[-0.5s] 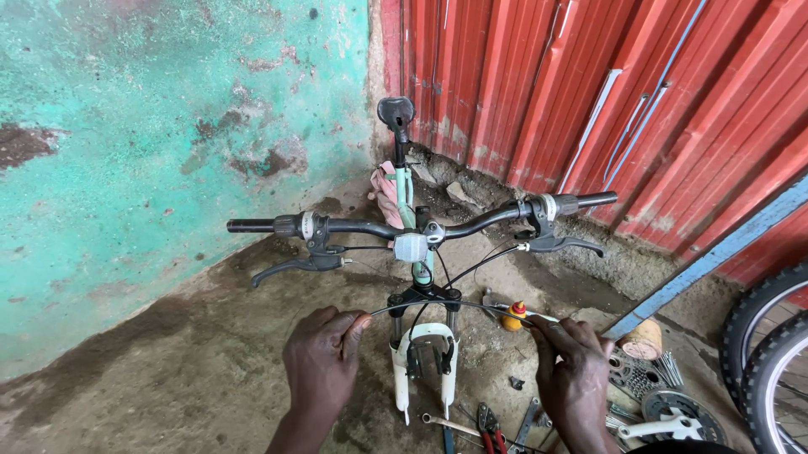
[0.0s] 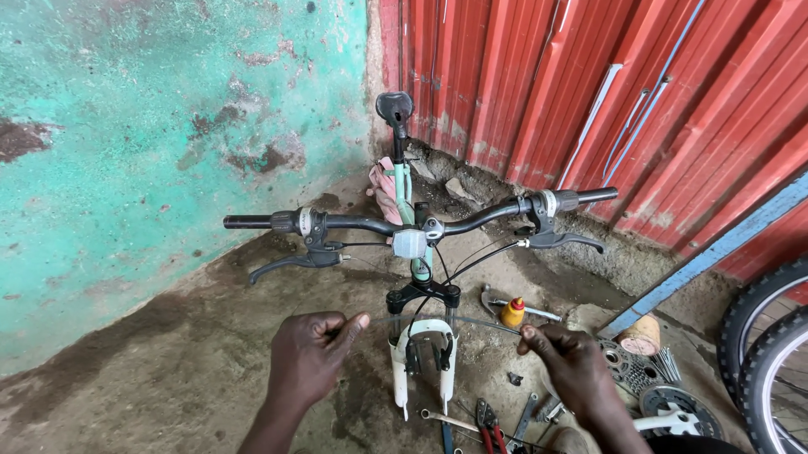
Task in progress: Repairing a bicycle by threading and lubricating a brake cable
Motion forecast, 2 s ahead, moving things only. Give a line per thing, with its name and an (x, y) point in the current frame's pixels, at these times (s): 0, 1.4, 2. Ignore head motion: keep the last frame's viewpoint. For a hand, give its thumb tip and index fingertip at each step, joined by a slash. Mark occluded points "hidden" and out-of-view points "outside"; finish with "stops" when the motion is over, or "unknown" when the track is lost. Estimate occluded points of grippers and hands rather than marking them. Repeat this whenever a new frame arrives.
black brake cable housing: (444, 317) (443, 272) (437, 254)
left hand: (360, 320)/(345, 351) (360, 300)/(362, 331) (363, 290)/(357, 329)
right hand: (527, 334)/(520, 362) (522, 319)/(504, 345) (509, 308)/(497, 314)

